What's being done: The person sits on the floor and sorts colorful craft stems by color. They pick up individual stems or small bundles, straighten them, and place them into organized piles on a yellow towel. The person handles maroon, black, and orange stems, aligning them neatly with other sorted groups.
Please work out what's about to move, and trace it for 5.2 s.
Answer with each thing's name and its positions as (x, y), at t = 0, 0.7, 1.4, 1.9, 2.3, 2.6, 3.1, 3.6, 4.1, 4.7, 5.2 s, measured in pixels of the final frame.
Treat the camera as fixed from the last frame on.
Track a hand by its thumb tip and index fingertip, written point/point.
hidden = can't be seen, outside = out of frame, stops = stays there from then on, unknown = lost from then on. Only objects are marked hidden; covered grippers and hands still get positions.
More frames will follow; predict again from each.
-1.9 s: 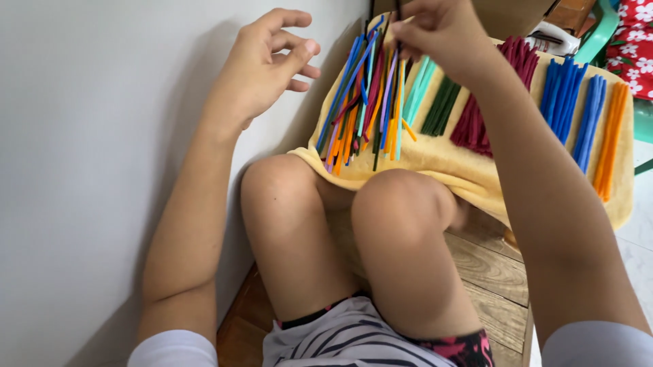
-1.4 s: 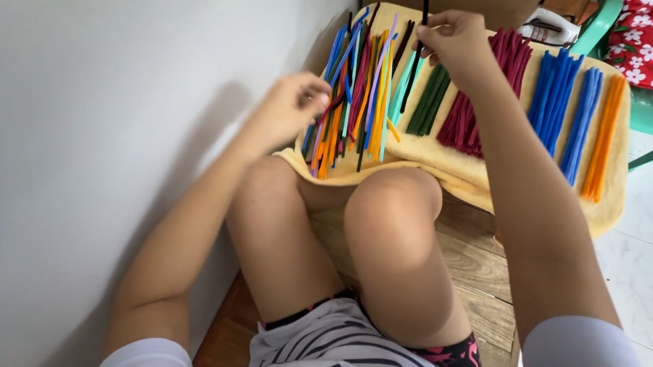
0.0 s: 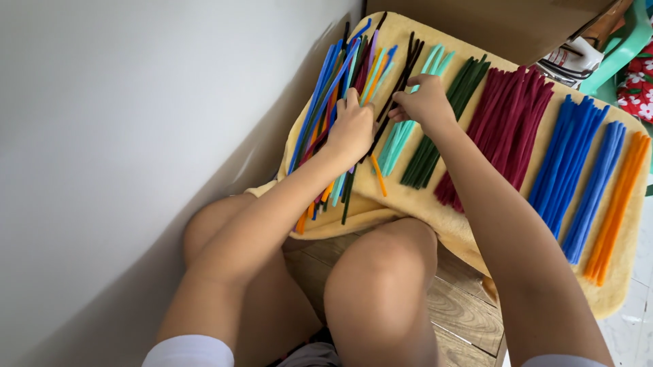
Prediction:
bunch of mixed-color craft stems: (335, 117) (341, 118) (345, 122) (342, 117) (338, 122) (350, 122) (350, 126) (345, 128) (335, 114) (327, 89) (332, 84)
left hand: (371, 128)/(369, 112) (364, 132)/(368, 122) (366, 133)/(373, 127) (369, 130)/(375, 124) (364, 128)/(371, 113) (346, 114)/(327, 86) (325, 119)/(316, 119) (319, 130)/(310, 125) (319, 114)/(317, 116) (308, 97)/(298, 90) (305, 105)/(294, 99)
right hand: (398, 94)/(409, 81) (395, 105)/(399, 102) (388, 111)/(393, 108) (380, 129)/(382, 127) (382, 169)/(382, 170) (400, 180)/(399, 182) (402, 195)/(400, 196) (373, 135)/(393, 123) (346, 118)/(363, 117) (348, 97)/(372, 83) (358, 102)/(376, 84)

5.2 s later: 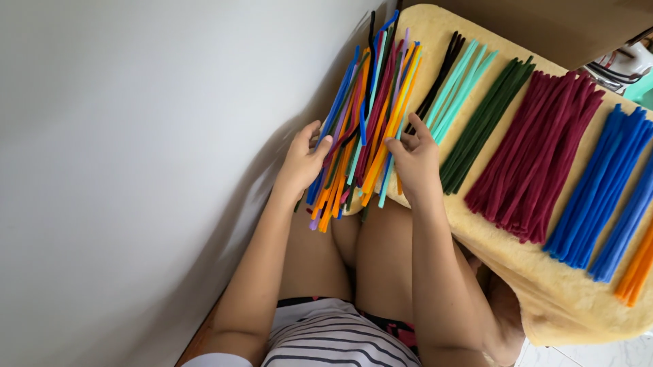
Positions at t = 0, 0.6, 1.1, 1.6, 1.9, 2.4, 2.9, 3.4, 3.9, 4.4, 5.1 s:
pair of orange craft stems: hidden (393, 112) (390, 128) (389, 134) (398, 135) (390, 137) (395, 130) (388, 113) (390, 119) (516, 138) outside
yellow craft stem: (394, 112) (394, 112) (394, 112) (383, 120) (393, 132) (399, 140) stops
left hand: (329, 137)/(319, 123) (380, 156)/(369, 162) (373, 159)/(367, 159) (362, 156)/(355, 152) (356, 157)/(351, 157) (353, 154)/(369, 158) (349, 158)/(363, 162) (362, 174)/(371, 184) (369, 171)/(380, 176) (438, 197)/(445, 183) (446, 198)/(454, 194)
right hand: (388, 142)/(412, 116) (394, 138)/(402, 125) (393, 131)/(397, 133) (402, 128)/(402, 135) (406, 124)/(403, 129) (404, 126)/(399, 128) (403, 122)/(398, 125) (398, 95)/(395, 98) (394, 120)/(378, 118) (512, 147)/(500, 144) outside

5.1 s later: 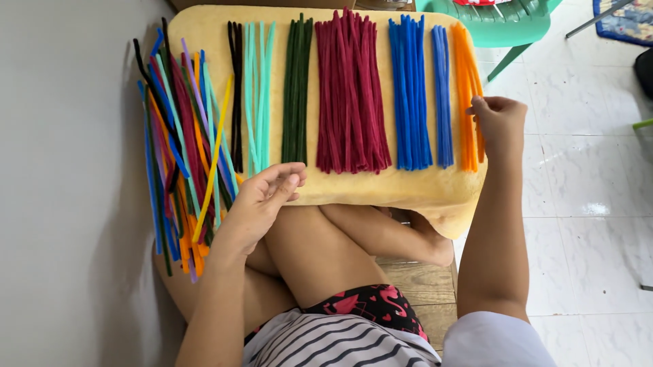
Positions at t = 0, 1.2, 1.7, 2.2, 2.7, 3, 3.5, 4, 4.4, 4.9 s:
pair of orange craft stems: (474, 97) (459, 94) hidden hidden hidden hidden hidden hidden hidden hidden
small bundle of orange craft stems: hidden hidden (191, 200) (191, 200) (181, 192) (162, 197) (176, 187) (231, 217) (191, 215) (62, 229)
left hand: (296, 178)/(305, 168) (212, 184)/(217, 172) (201, 227)/(196, 219) (225, 227)/(202, 227) (209, 224)/(205, 223) (194, 230)/(197, 227) (181, 188)/(154, 168) (194, 173)/(181, 154) (167, 189)/(192, 167) (101, 229)/(108, 204)
right hand: (476, 98)/(473, 104) (445, 92)/(452, 95) (238, 187)/(236, 180) (212, 212)/(207, 203) (212, 202)/(208, 196) (206, 198)/(211, 214) (200, 201)/(202, 211) (273, 221)/(270, 241) (268, 256)/(255, 271) (167, 255)/(163, 242)

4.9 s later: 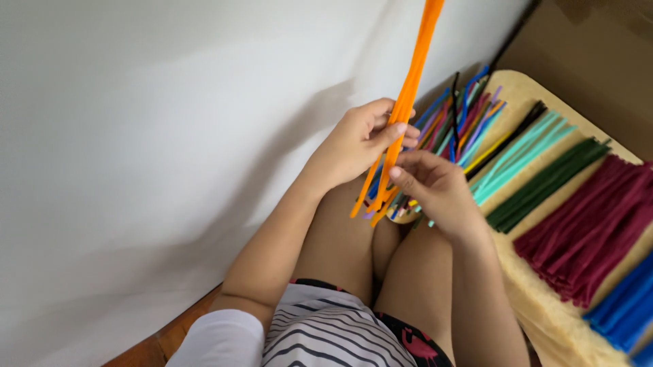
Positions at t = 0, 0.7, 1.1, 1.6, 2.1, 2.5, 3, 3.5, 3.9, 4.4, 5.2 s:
small bundle of orange craft stems: (404, 107) (330, 98) (310, 95) (314, 97) (319, 94) (317, 90) (325, 84) (327, 77) (333, 75) (333, 69) (341, 66)
left hand: (403, 125)/(412, 117) (331, 94)/(340, 79) (315, 91)/(323, 73) (320, 96)/(329, 84) (315, 80)/(326, 50) (309, 65)/(322, 36) (328, 78)/(337, 51) (320, 54)/(337, 31) (339, 62)/(340, 24) (339, 55)/(342, 31) (334, 74)/(355, 62)
right hand: (394, 172)/(390, 164) (349, 153)/(345, 148) (332, 149)/(325, 140) (324, 150)/(319, 144) (322, 158)/(314, 150) (320, 160)/(314, 155) (320, 158)/(314, 153) (318, 153)/(311, 148) (320, 150)/(316, 145) (317, 161)/(310, 154) (331, 154)/(324, 148)

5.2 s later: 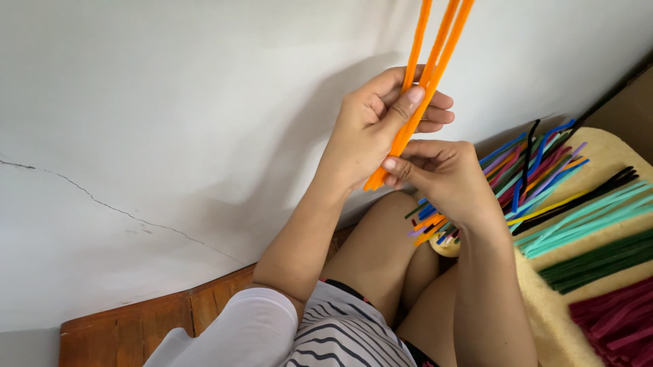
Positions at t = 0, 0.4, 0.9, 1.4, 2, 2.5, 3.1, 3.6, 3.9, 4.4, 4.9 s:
small bundle of orange craft stems: (424, 82) (422, 80) (425, 79) (422, 82) (428, 85) (487, 113) outside outside outside outside outside
left hand: (415, 89)/(436, 82) (410, 84)/(432, 81) (412, 81)/(429, 59) (417, 87)/(431, 63) (429, 109)/(442, 89) (483, 150)/(491, 145) outside outside outside outside outside
right hand: (390, 163)/(384, 157) (390, 164)/(384, 161) (391, 162)/(385, 156) (389, 165)/(382, 161) (389, 180)/(383, 183) (446, 193)/(435, 189) (646, 323)/(617, 315) outside outside outside outside

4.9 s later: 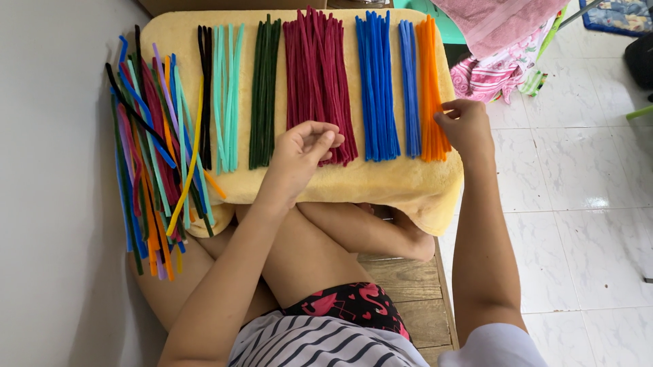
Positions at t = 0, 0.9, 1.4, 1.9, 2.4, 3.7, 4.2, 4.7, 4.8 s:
small bundle of orange craft stems: (435, 88) (423, 114) stops
bent maroon craft stem: hidden hidden hidden hidden hidden (110, 154) (90, 160) (90, 150) (87, 150)
bent maroon craft stem: hidden hidden hidden hidden hidden (190, 144) (196, 119) (181, 146) (184, 144)
left hand: (332, 133)/(339, 131) (321, 133)/(328, 131) (282, 137)/(285, 133) (136, 201)/(135, 195) (183, 209)/(185, 210) (114, 172)/(121, 172) (104, 200)/(114, 191) (121, 201)/(120, 190) (124, 203)/(123, 191)
right hand: (438, 115)/(445, 105) (435, 115)/(446, 106) (354, 94)/(357, 86) (211, 142)/(215, 141) (198, 166)/(206, 157) (187, 143)/(200, 145) (204, 119)/(206, 127) (181, 142)/(185, 149) (187, 144)/(190, 152)

